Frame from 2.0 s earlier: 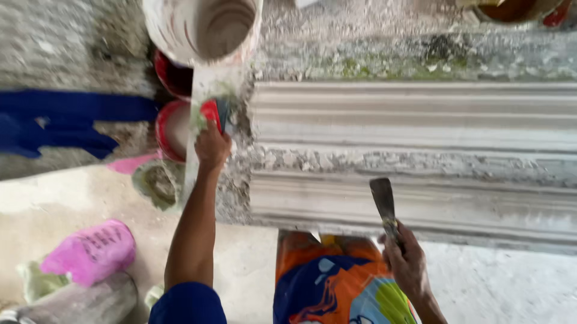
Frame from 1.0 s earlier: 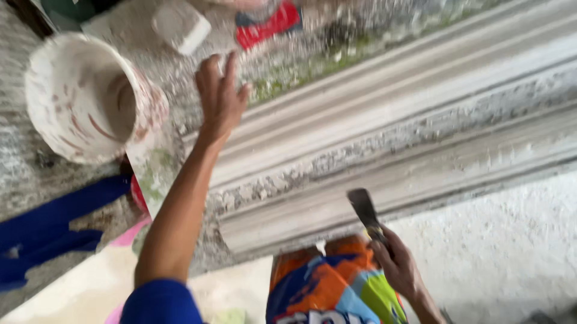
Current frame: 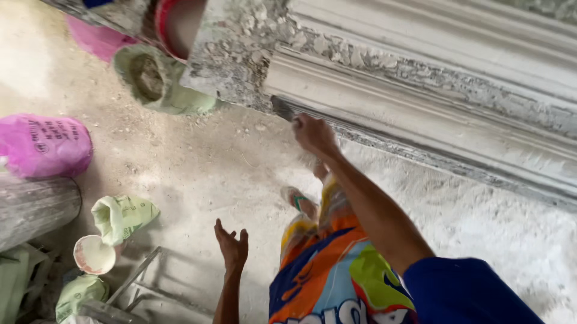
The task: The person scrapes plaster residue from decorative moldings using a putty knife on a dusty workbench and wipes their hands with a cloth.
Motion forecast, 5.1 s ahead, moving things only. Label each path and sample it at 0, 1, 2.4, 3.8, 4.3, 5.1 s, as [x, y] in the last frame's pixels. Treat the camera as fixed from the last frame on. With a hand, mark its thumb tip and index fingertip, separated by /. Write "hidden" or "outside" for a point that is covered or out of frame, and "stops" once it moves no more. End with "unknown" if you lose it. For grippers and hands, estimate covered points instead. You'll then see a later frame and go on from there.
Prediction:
metal putty knife with dark handle: [290, 112] [297, 114] [314, 165] [489, 178] outside outside
left hand: [244, 236]/[219, 225] [244, 243]/[216, 242] [185, 76]/[186, 89] [450, 136]/[469, 108] [455, 136]/[475, 108] outside
right hand: [297, 125]/[295, 129] [311, 128]/[307, 118] [299, 168]/[315, 171] [476, 181]/[473, 180] [563, 211]/[565, 211] outside

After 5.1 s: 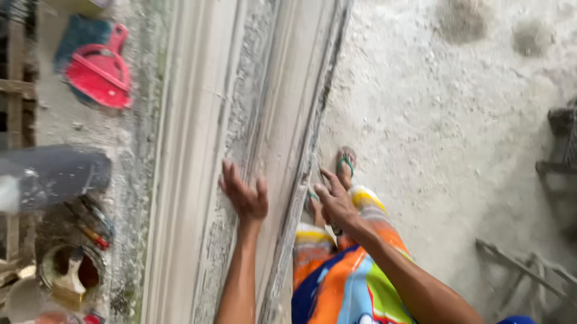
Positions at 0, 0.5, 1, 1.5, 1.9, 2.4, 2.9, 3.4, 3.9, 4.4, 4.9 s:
metal putty knife with dark handle: [326, 191] [311, 137] [327, 86] outside [374, 26] outside outside outside outside outside outside
left hand: [263, 184]/[234, 169] [275, 162]/[254, 144] [278, 161]/[255, 144] [289, 78]/[259, 61] outside outside outside outside outside outside outside
right hand: [318, 193]/[320, 177] [306, 152]/[309, 142] [324, 98]/[328, 90] outside [363, 9]/[369, 1] outside outside outside outside outside outside

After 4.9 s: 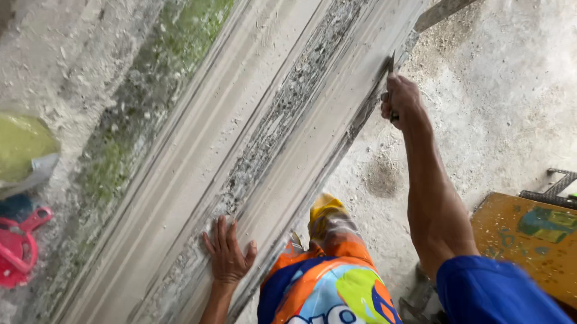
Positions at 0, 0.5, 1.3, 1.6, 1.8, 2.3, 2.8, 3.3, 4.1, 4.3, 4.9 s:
metal putty knife with dark handle: [391, 72] [421, 30] [430, 79] [357, 127] [404, 49] [433, 10] [412, 44] [423, 86] [369, 138] [446, 54] [474, 21]
left hand: [254, 250]/[235, 232] [279, 208]/[253, 189] [327, 129]/[304, 110] [323, 131]/[301, 112] [325, 130]/[303, 112] [326, 128]/[303, 110] [327, 128]/[302, 112] [326, 129]/[301, 113] stops
right hand: [389, 95]/[379, 107] [413, 51]/[408, 59] [432, 79]/[433, 77] [357, 135]/[355, 131] [397, 66]/[394, 68] [431, 26]/[428, 30] [420, 48]/[415, 56] [429, 95]/[421, 95] [388, 142]/[378, 135] [444, 68]/[436, 64] [464, 35]/[459, 33]

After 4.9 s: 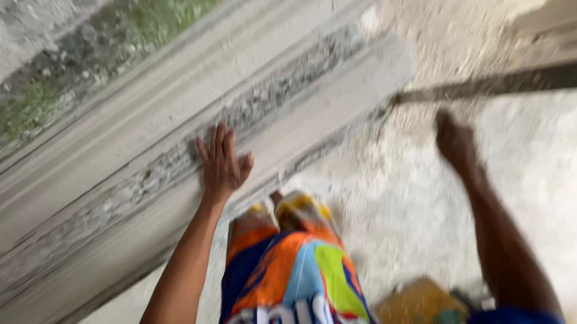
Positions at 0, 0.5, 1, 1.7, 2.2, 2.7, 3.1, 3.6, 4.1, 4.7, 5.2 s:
metal putty knife with dark handle: [443, 119] [472, 103] [304, 171] [376, 113] [473, 65] [283, 107] outside outside [336, 69] [226, 144] [73, 261]
left hand: [258, 158]/[238, 133] [254, 157]/[235, 133] [256, 156]/[239, 132] [256, 159]/[240, 134] [256, 157]/[240, 133] [245, 153]/[227, 131] [240, 151]/[219, 134] [216, 155]/[191, 154] [163, 218]/[153, 246] [173, 209]/[156, 236] [158, 231]/[145, 250]
right hand: [429, 127]/[427, 123] [452, 105]/[459, 116] [296, 187]/[307, 175] [374, 121]/[369, 128] [462, 72]/[448, 83] [304, 123]/[294, 113] [484, 10]/[466, 4] [463, 16]/[469, 6] [348, 72]/[336, 68] [235, 148]/[228, 142] [82, 263]/[84, 248]

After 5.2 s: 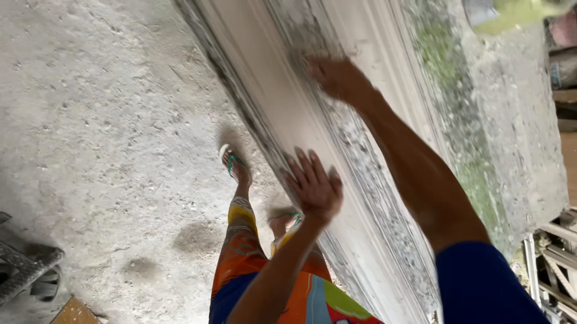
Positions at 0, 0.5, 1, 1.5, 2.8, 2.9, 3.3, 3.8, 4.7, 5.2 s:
metal putty knife with dark handle: [307, 63] [335, 116] outside outside outside outside outside outside outside outside
left hand: [337, 175]/[314, 155] outside outside outside outside outside outside outside outside outside
right hand: [310, 80]/[313, 72] [343, 129]/[338, 112] outside outside outside outside outside outside outside outside

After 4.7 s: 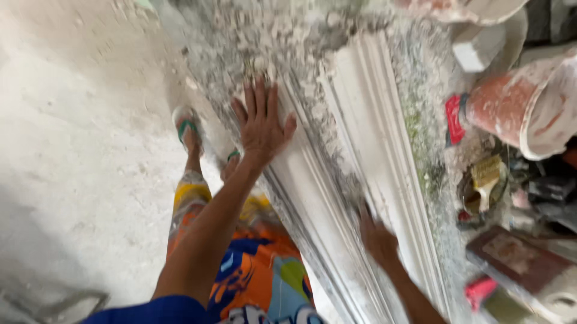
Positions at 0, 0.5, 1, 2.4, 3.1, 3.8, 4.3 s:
metal putty knife with dark handle: [362, 205] [351, 183] [341, 175] [365, 210] [369, 212] [351, 170] [342, 149]
right hand: [359, 229]/[363, 209] [349, 203]/[351, 184] [342, 192]/[343, 169] [350, 196]/[349, 198] [368, 219]/[363, 226] [350, 180]/[350, 190] [342, 153]/[336, 168]

